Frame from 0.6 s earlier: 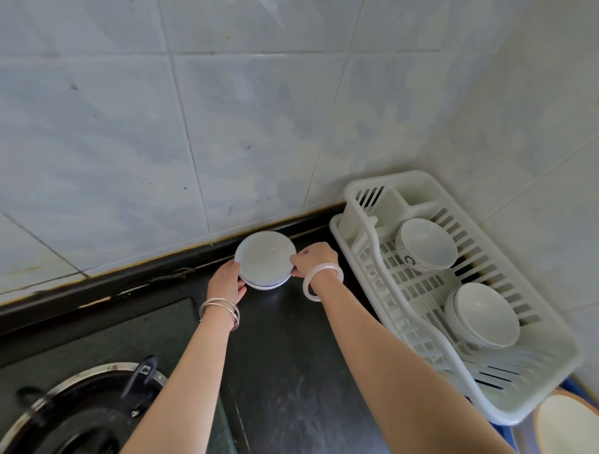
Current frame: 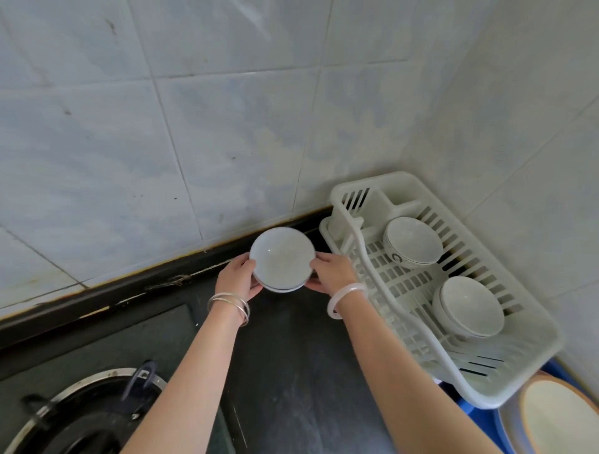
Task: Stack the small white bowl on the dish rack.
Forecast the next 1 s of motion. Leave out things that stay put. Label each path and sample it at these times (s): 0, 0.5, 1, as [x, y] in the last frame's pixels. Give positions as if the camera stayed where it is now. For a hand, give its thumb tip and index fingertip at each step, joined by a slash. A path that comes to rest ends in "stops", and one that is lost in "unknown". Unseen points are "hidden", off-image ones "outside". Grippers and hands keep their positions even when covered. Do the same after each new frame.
stack of small white bowls: [283, 258] [417, 248] [417, 283]
left hand: [254, 261]/[254, 251] [384, 244]/[390, 232] [387, 262]/[387, 266]
right hand: [310, 264]/[304, 253] [449, 265]/[437, 258] [437, 305]/[432, 302]

